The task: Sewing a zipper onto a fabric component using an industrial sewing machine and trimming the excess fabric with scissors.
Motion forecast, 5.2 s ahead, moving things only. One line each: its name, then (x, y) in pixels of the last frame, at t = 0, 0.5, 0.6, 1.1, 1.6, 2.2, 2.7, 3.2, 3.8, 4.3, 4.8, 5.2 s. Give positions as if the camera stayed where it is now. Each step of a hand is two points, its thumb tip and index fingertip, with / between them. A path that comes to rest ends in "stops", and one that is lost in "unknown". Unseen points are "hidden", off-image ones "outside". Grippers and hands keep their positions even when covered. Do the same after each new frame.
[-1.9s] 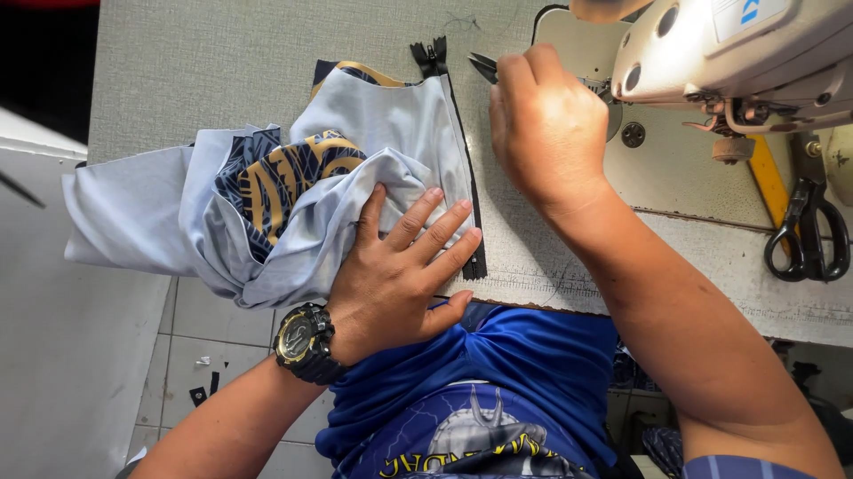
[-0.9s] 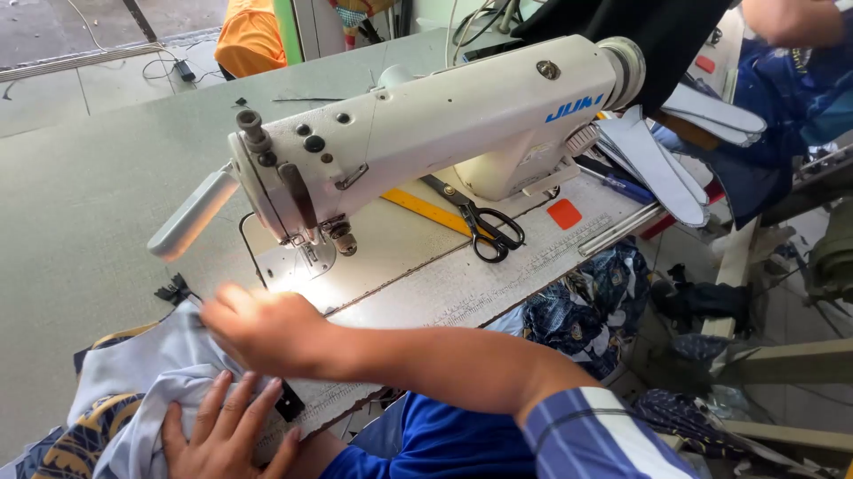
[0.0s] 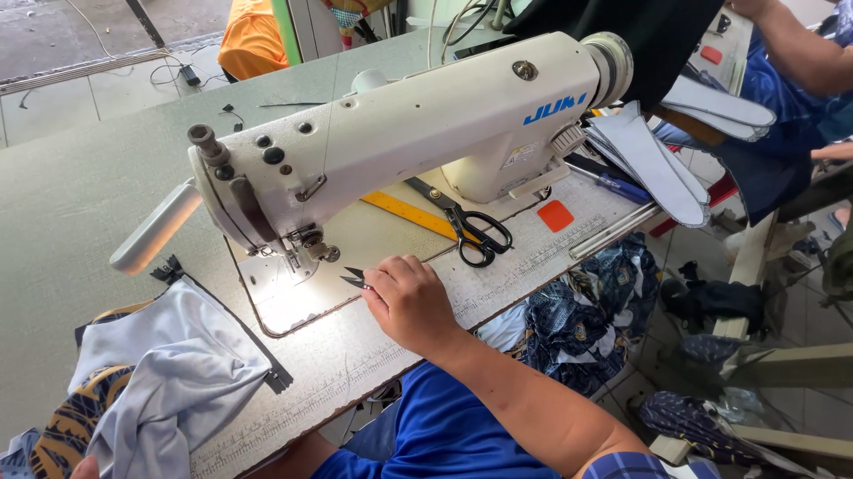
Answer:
patterned garment with black zipper: (122, 402) (132, 403) (134, 404) (237, 384) (231, 394) (257, 397) (254, 399) (254, 403) (241, 412) (184, 431) stops
red thread snips: (360, 279) (358, 280) (376, 290) stops
right hand: (369, 288)/(364, 277) (359, 299)/(351, 288) (335, 340)/(324, 327) (321, 405)/(311, 402) (269, 434)/(275, 412) (275, 401)/(301, 413) (281, 396)/(280, 405) (283, 392)/(286, 411) (287, 391)/(291, 402) (285, 398)/(291, 395) stops

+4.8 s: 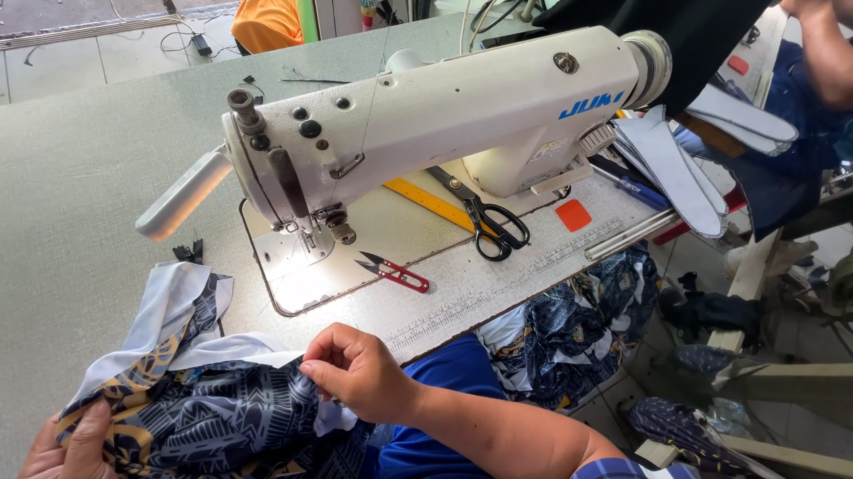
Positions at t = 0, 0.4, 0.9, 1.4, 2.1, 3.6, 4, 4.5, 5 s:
patterned garment with black zipper: (200, 392) (201, 392) (200, 394) (200, 393) (206, 392) (46, 416) (7, 411) (0, 412) outside
left hand: (97, 401)/(89, 423) (100, 401)/(105, 421) (95, 403)/(96, 423) (90, 403)/(89, 427) (74, 399)/(99, 388) (192, 420)/(145, 353) (176, 411)/(147, 352) (183, 420)/(147, 355) (199, 428)/(146, 355)
right hand: (305, 368)/(310, 367) (305, 370)/(310, 369) (304, 371)/(309, 367) (305, 371)/(310, 367) (313, 363)/(319, 362) (234, 417)/(198, 349) (237, 417)/(198, 350) (235, 418)/(198, 349) (221, 429)/(194, 410)

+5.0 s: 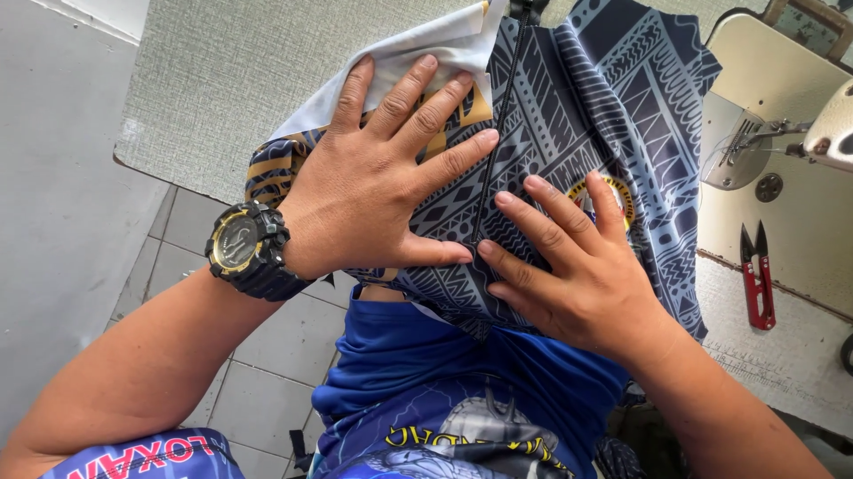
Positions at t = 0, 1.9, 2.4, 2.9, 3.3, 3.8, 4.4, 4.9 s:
patterned garment with black zipper: (500, 173) (493, 271) (449, 286) (456, 292) (454, 368) stops
left hand: (470, 263)/(494, 140) (445, 339)/(441, 322) (431, 354)/(426, 314) (454, 359)/(454, 327) outside outside outside outside
right hand: (489, 286)/(485, 246) (574, 408)/(569, 392) outside outside outside outside outside outside

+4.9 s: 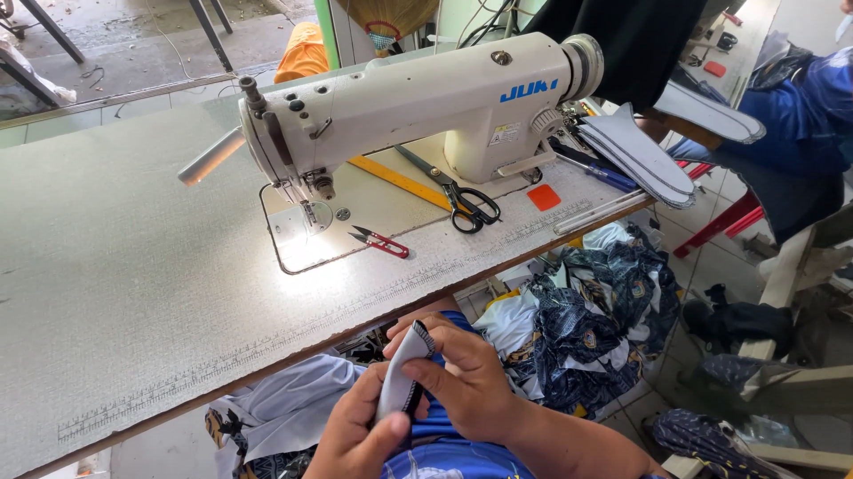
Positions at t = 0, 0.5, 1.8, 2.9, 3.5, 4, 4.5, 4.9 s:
gray fabric collar piece: (404, 377) (417, 398) (358, 361) (363, 369) (362, 378) (314, 329) (277, 296) (274, 295)
left hand: (401, 415)/(420, 382) (408, 399)/(434, 363) (335, 320)/(358, 315) (333, 344)/(353, 339) (327, 339)/(344, 354) (290, 296)/(292, 318) (229, 276)/(207, 294) (228, 273)/(208, 297)
right hand: (409, 360)/(395, 362) (407, 350)/(396, 358) (373, 399)/(380, 399) (386, 392)/(392, 394) (386, 393)/(395, 405) (351, 351)/(345, 330) (319, 303)/(317, 303) (316, 297)/(313, 299)

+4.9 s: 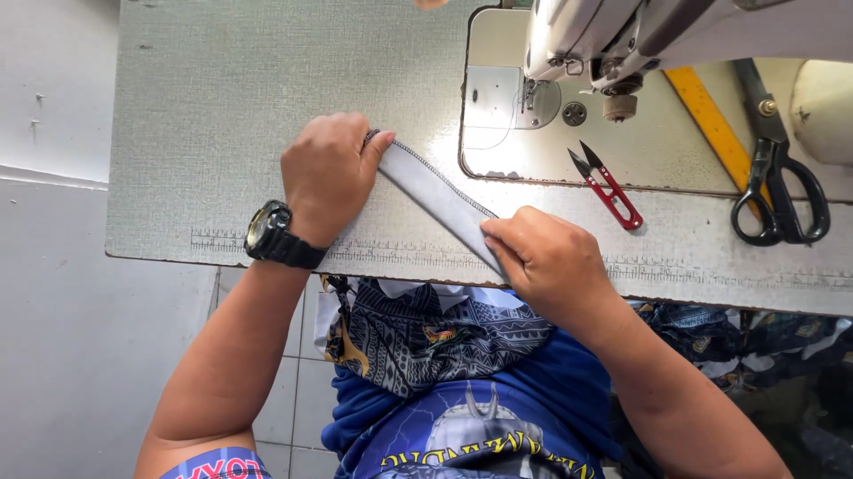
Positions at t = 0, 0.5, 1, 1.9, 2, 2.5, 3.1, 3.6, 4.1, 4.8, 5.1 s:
left hand: (392, 134)/(357, 153) (405, 170)/(365, 155) (448, 207)/(354, 178) (442, 212)/(372, 157) (439, 211)/(370, 160) (459, 241)/(372, 143) (455, 236)/(378, 139) (439, 220)/(373, 145) (462, 234)/(384, 139) (375, 132)/(354, 125) (429, 195)/(433, 176)
right hand: (491, 236)/(484, 232) (492, 237)/(488, 226) (432, 301)/(448, 236) (446, 327)/(456, 258) (443, 329)/(455, 259) (467, 298)/(489, 250) (501, 245)/(499, 231) (501, 252)/(486, 236) (439, 314)/(461, 250) stops

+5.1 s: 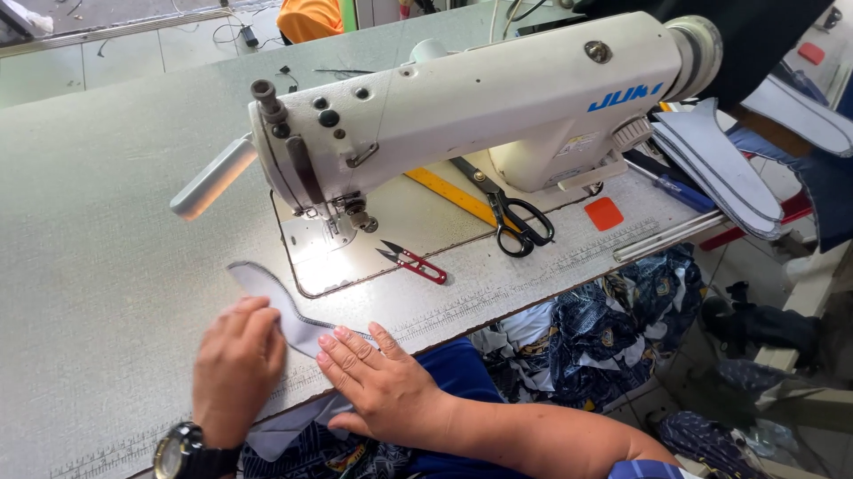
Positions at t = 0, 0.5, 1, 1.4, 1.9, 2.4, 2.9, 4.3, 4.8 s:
gray fabric collar piece: (296, 323) (300, 322) (299, 326) (310, 339) (290, 368) (299, 356) (291, 348) (277, 333) (277, 334)
large black scissors: (505, 209) (505, 209) (505, 209) (505, 209) (505, 209) (490, 195) (508, 191) (444, 429) (447, 427)
left hand: (282, 329)/(280, 314) (306, 337)/(264, 323) (243, 311)/(225, 307) (252, 331)/(252, 306) (209, 378)/(214, 357) (241, 321)/(226, 306) (271, 349)/(250, 319) (282, 343)/(236, 310) (285, 343)/(235, 311)
right hand: (326, 421)/(320, 357) (347, 422)/(335, 358) (349, 418)/(337, 365) (348, 401)/(346, 366) (369, 361)/(360, 358) (499, 235)/(495, 205) (518, 226)/(510, 187) outside/(445, 431) outside/(446, 431)

